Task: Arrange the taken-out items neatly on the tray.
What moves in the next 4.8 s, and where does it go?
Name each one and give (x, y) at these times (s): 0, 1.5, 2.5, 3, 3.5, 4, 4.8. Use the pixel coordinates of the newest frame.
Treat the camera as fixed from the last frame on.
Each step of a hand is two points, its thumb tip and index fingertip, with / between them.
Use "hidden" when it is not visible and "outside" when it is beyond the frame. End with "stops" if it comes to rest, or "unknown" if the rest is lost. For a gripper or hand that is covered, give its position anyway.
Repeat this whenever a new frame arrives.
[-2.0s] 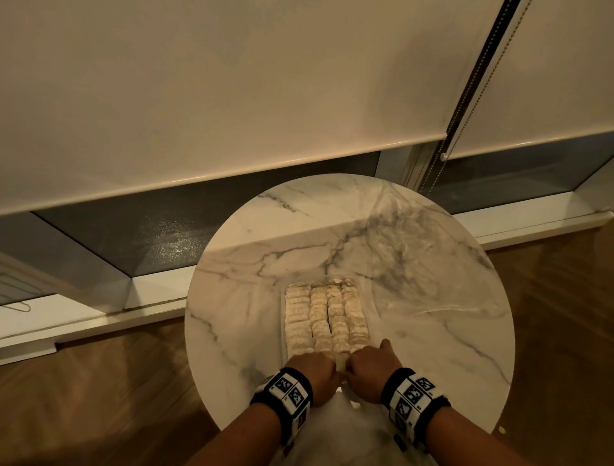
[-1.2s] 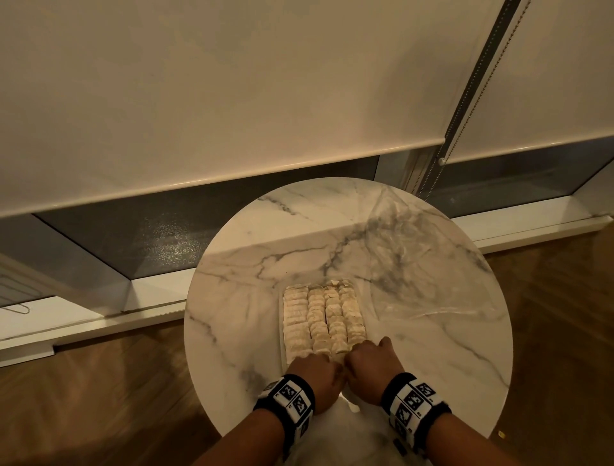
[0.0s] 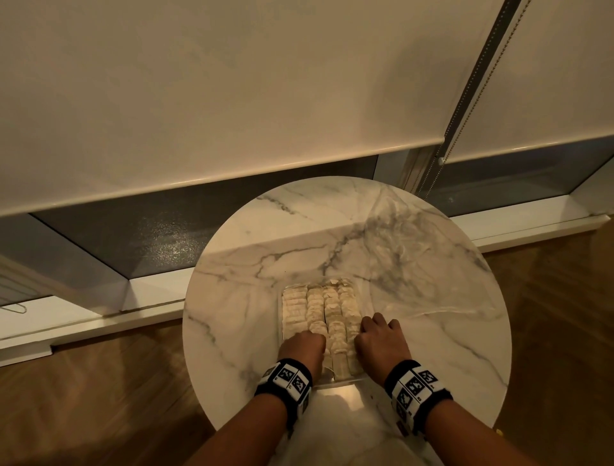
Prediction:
left hand: (317, 357)/(317, 349) (291, 354)/(295, 344) (310, 377)/(297, 376) (323, 377)/(310, 375) (335, 378)/(316, 370) (343, 377)/(330, 373) (353, 379)/(341, 366)
right hand: (367, 349)/(367, 346) (320, 369)/(306, 353) (318, 356)/(312, 344) (353, 350)/(348, 346) (351, 353)/(351, 349) (362, 351)/(356, 346) (365, 340)/(361, 334)

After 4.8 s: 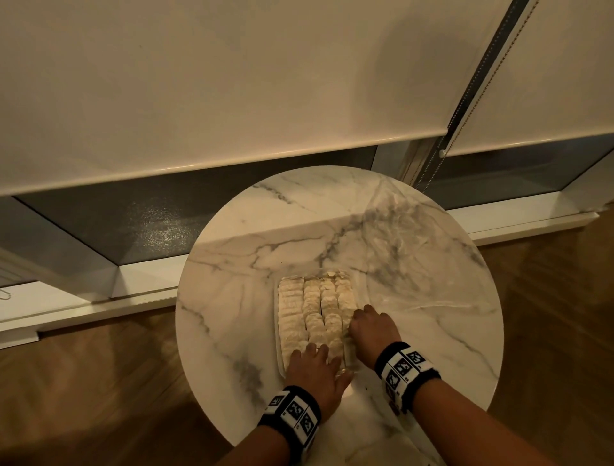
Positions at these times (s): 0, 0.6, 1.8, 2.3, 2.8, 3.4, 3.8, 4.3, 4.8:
left hand: (350, 371)/(337, 358) (330, 337)/(321, 303) (322, 341)/(317, 290) (315, 342)/(309, 314) (335, 371)/(322, 367) (322, 377)/(313, 372) (319, 377)/(316, 361) (322, 378)/(313, 366) (333, 370)/(325, 359)
right hand: (362, 333)/(357, 327) (346, 332)/(343, 305) (325, 329)/(324, 291) (348, 341)/(339, 315) (361, 363)/(347, 332) (322, 368)/(327, 367) (316, 361)/(325, 363) (318, 361)/(324, 363) (336, 361)/(345, 366)

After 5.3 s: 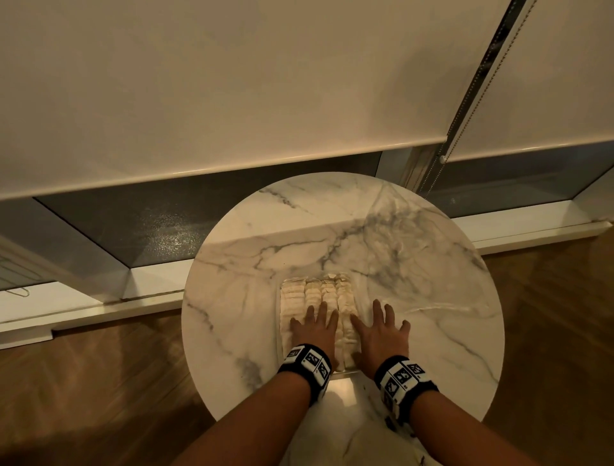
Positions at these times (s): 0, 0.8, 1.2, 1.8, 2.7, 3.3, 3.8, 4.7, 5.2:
left hand: (339, 363)/(333, 308) (342, 344)/(332, 335) (337, 346)/(324, 340) (331, 349)/(325, 345) (345, 358)/(331, 351) (351, 358)/(339, 363) (354, 371)/(333, 374) (340, 359)/(334, 321) (340, 354)/(329, 318)
right hand: (354, 351)/(353, 309) (354, 350)/(358, 334) (359, 345)/(360, 339) (347, 340)/(347, 337) (360, 343)/(354, 325) (349, 358)/(353, 326) (348, 363)/(353, 325) (345, 323)/(347, 283) (334, 305)/(334, 272)

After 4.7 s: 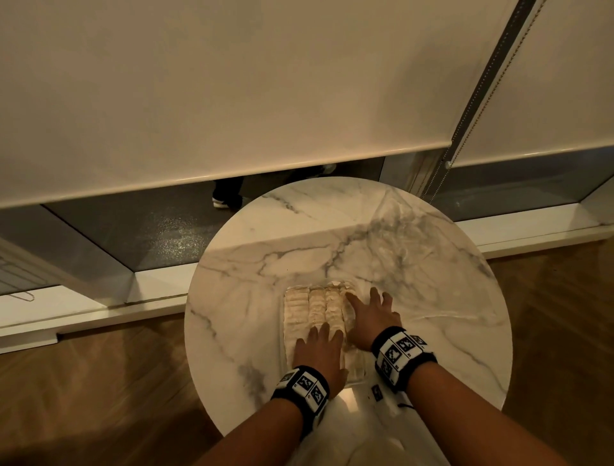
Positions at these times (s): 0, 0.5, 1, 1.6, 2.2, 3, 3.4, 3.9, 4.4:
left hand: (344, 368)/(338, 329) (344, 364)/(332, 326) (310, 356)/(301, 322) (310, 360)/(304, 320) (328, 364)/(332, 331) (350, 367)/(335, 361) (357, 375)/(343, 374) (329, 366)/(325, 361) (328, 363)/(323, 335)
right hand: (349, 332)/(351, 291) (337, 313)/(338, 279) (327, 324)/(322, 300) (326, 352)/(320, 323) (346, 358)/(351, 326) (341, 368)/(355, 336) (359, 351)/(356, 332) (350, 369)/(357, 335) (344, 350)/(340, 325)

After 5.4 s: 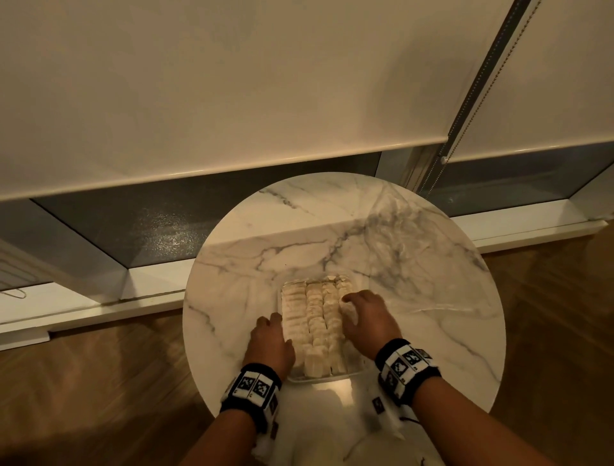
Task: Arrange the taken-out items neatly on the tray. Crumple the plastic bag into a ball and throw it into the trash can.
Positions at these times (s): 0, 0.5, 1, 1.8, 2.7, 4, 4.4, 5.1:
clear plastic bag: (419, 258) (421, 261) (449, 311) (489, 347) (463, 284) (355, 262) (322, 281) (310, 283)
left hand: (290, 338)/(283, 317) (301, 336)/(291, 317) (442, 337)/(400, 271) (518, 371)/(568, 358) (529, 276)/(489, 260) (333, 230)/(352, 243) (284, 252)/(286, 260) (271, 248)/(310, 299)
right hand: (344, 315)/(343, 297) (436, 315)/(430, 311) (482, 285)/(489, 288) (535, 316)/(479, 336) (495, 352)/(476, 324) (410, 291)/(423, 285) (413, 305)/(414, 297) (357, 309)/(349, 309)

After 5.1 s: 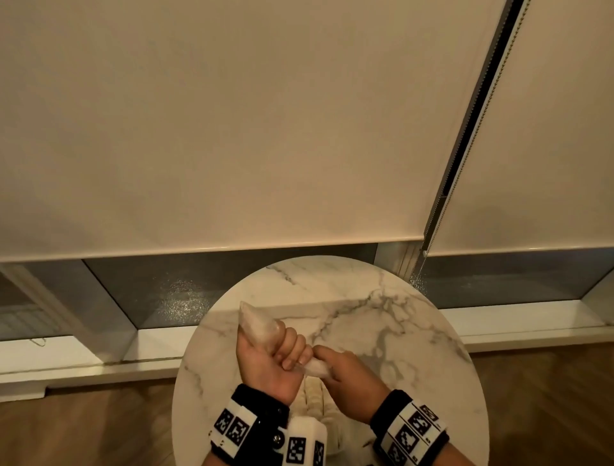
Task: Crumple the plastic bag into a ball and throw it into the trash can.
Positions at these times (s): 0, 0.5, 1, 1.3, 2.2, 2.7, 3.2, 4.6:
clear plastic bag: (283, 346) (273, 378) (279, 388) (272, 375) (286, 362) (288, 348) (338, 376) (458, 386)
left hand: (251, 310)/(272, 352) (213, 320)/(223, 339) (289, 385)/(284, 388) (237, 358)/(247, 362) (264, 380)/(269, 385) (280, 342)/(292, 333) (346, 421)/(335, 347) (463, 406)/(466, 394)
right hand: (318, 374)/(311, 372) (341, 385)/(332, 384) (293, 391)/(302, 389) (305, 390)/(313, 394) (305, 364)/(302, 368) (272, 372)/(288, 328) (324, 375)/(321, 349) (450, 382)/(438, 363)

